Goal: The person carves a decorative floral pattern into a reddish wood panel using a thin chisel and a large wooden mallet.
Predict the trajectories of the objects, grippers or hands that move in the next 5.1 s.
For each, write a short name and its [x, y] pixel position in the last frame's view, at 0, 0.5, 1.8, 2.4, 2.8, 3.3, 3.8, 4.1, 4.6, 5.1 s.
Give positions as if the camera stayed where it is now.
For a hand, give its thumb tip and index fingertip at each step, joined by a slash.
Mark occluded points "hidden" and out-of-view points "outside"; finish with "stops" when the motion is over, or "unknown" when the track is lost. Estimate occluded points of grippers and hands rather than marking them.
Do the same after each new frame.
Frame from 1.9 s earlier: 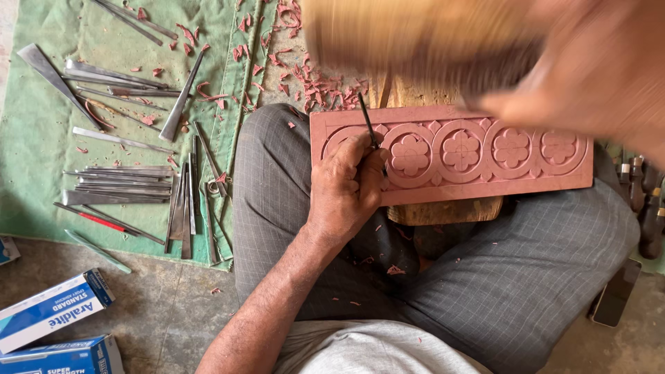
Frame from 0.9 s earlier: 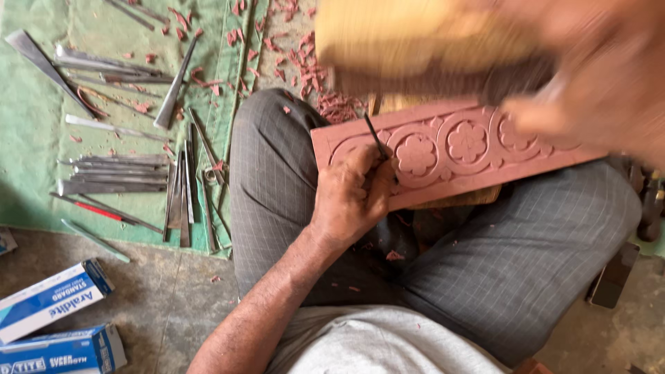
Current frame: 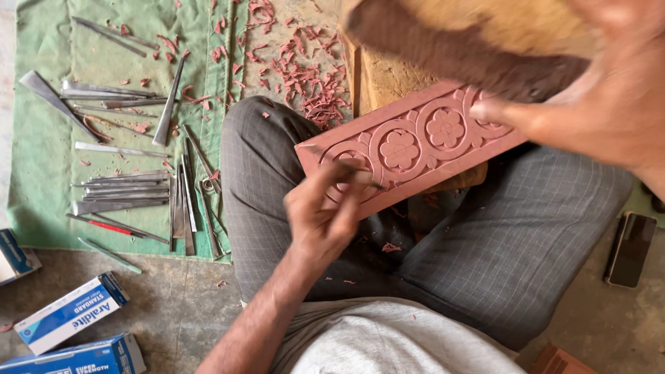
thin metal chisel: [348, 173] [326, 138] [452, 64] [450, 62] [449, 61] [457, 61] [457, 64] [462, 66] [461, 69] [465, 77]
large two-tone wooden mallet: [478, 47] [610, 116] [628, 129] [621, 120] [611, 112] [586, 7] outside outside [641, 14] [603, 42]
reddish carved wood panel: [439, 133] [453, 124] [437, 117] stops
left hand: [357, 176]/[354, 175] [336, 145]/[334, 139] [445, 93]/[451, 73] [443, 94]/[449, 73] [443, 93]/[448, 73] [451, 94]/[449, 81] [449, 95]/[453, 78] [449, 93]/[459, 80] [448, 98]/[457, 85] [449, 103]/[465, 87]
right hand: [488, 125]/[520, 10] [593, 118]/[607, 87] [588, 160]/[616, 120] [579, 151]/[609, 105] [571, 143]/[605, 92] [554, 79]/outside [560, 74]/outside [562, 74]/outside [568, 83]/outside [564, 103]/[645, 13]

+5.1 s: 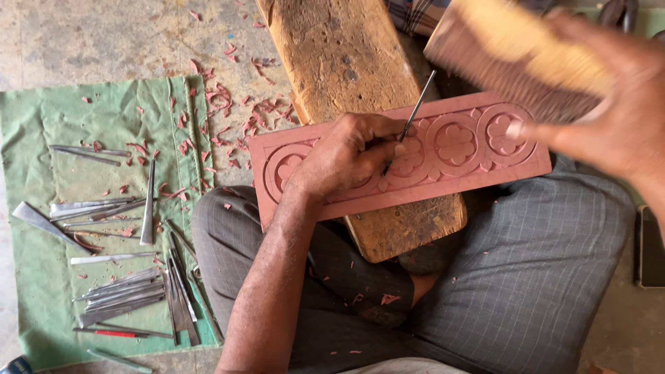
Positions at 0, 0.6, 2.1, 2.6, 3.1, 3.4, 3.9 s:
thin metal chisel: [409, 122] [417, 126] hidden hidden hidden [330, 171] [358, 123]
large two-tone wooden mallet: [530, 64] [549, 66] hidden hidden hidden [639, 170] [615, 140]
left hand: [401, 148]/[413, 130] [407, 154]/[411, 143] [406, 160]/[404, 138] [377, 198]/[377, 174] [403, 255]/[405, 236] [353, 192]/[348, 181] [372, 138]/[362, 128]

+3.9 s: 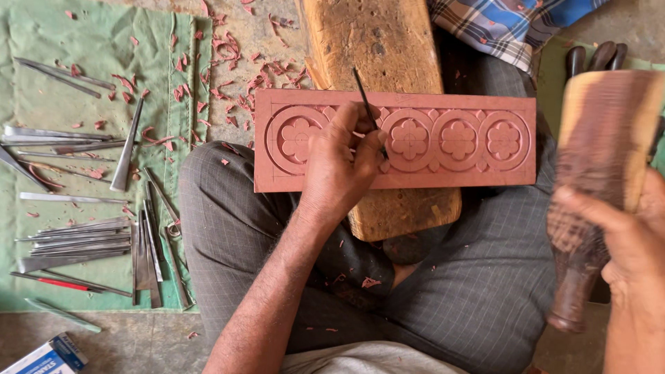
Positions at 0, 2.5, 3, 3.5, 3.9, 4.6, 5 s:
thin metal chisel: [370, 114] [385, 123] [389, 130] [381, 134] [391, 129] [413, 119] [423, 114]
large two-tone wooden mallet: [601, 182] [457, 42] [463, 48] [516, 40] [635, 164] [628, 225] [627, 231]
reddish carved wood panel: [400, 140] [400, 140] [400, 140] [400, 140] [400, 140] [386, 165] [374, 173]
left hand: [382, 133]/[373, 121] [391, 142]/[387, 130] [397, 147]/[390, 136] [387, 149]/[387, 137] [244, 131]/[248, 136] [271, 149]/[268, 156] [425, 135]/[423, 122]
right hand: [576, 187]/[586, 168] [488, 104]/[487, 10] [498, 109]/[502, 13] [508, 126]/outside [592, 190]/[617, 151] outside/[607, 200] outside/[604, 195]

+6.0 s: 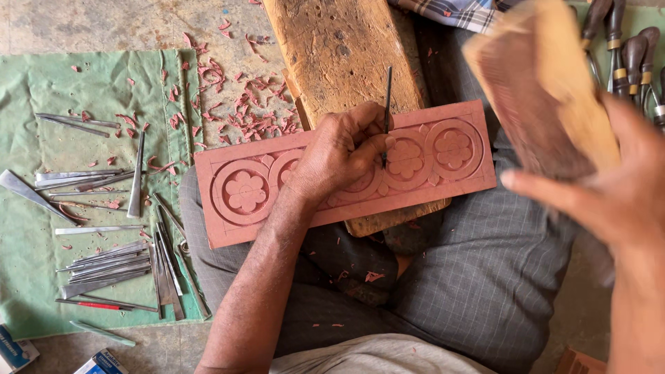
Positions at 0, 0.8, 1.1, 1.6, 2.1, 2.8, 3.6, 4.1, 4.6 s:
thin metal chisel: [387, 116] [393, 118] [395, 120] [399, 122] [396, 130] [406, 134] [406, 141] [405, 149] [310, 139]
large two-tone wooden mallet: [551, 109] [544, 43] [544, 50] [539, 57] [514, 86] [583, 79] [557, 91] [532, 119] [559, 125]
left hand: [391, 140]/[382, 134] [393, 142]/[387, 134] [393, 146]/[390, 137] [399, 147]/[396, 137] [395, 152]/[396, 139] [398, 156]/[405, 142] [392, 165]/[401, 155] [394, 170]/[407, 156] [322, 144]/[321, 137]
right hand: [515, 173]/[557, 99] [493, 97]/[534, 5] [497, 107]/[544, 4] [510, 121]/[548, 33] [508, 136]/[544, 48] [512, 125]/[537, 72] [520, 166]/[549, 94] [514, 178]/[562, 92] [514, 179]/[557, 105]

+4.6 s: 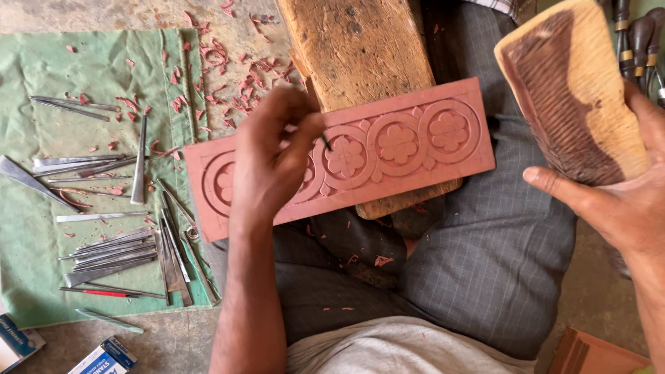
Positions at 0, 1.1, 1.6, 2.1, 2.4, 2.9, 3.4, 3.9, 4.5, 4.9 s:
thin metal chisel: [316, 123] [341, 133] [344, 133] [348, 131] [350, 132] [355, 137] [362, 147] [392, 211] [479, 240] [483, 237]
large two-tone wooden mallet: [577, 109] [416, 68] [408, 51] [401, 35] [396, 26] [382, 53] [384, 69] [589, 114] [627, 188] [625, 191]
left hand: [329, 129]/[328, 121] [355, 146]/[348, 140] [357, 147]/[350, 142] [362, 148]/[354, 135] [363, 150]/[356, 136] [365, 151]/[358, 141] [370, 155]/[362, 147] [385, 219]/[387, 214] [460, 252]/[467, 241] [485, 250]/[478, 241]
right hand: [527, 166]/[575, 88] [434, 153]/[436, 18] unknown

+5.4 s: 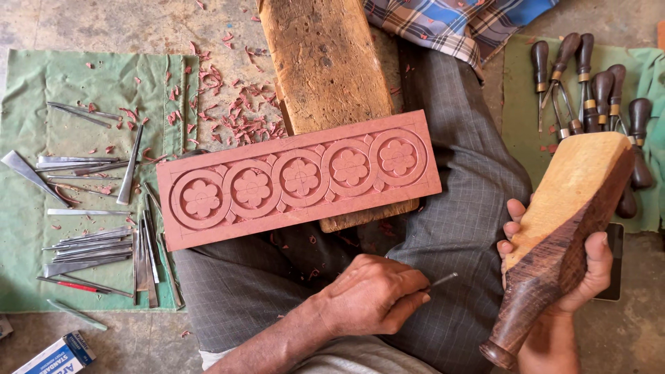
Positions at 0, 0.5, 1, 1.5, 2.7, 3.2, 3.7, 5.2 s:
thin metal chisel: [428, 286] [343, 151] [373, 113] [375, 121] [377, 116] [382, 120] [383, 119] [394, 131]
large two-tone wooden mallet: [559, 234] [555, 228] [542, 223] [540, 226] [515, 100] [466, 64] [490, 62] [491, 87]
left hand: [424, 302]/[417, 294] [357, 174]/[357, 167] [380, 134]/[376, 123] [379, 142]/[374, 130] [381, 137]/[378, 125] [382, 139]/[378, 133] [383, 141]/[380, 134] [392, 151]/[393, 139]
right hand: [604, 244]/[540, 210] [593, 237]/[546, 197] [565, 232]/[523, 197] [562, 235]/[522, 200] [483, 166]/[522, 91] [471, 124]/[481, 22] [483, 128]/[491, 34] [491, 140]/[515, 56]

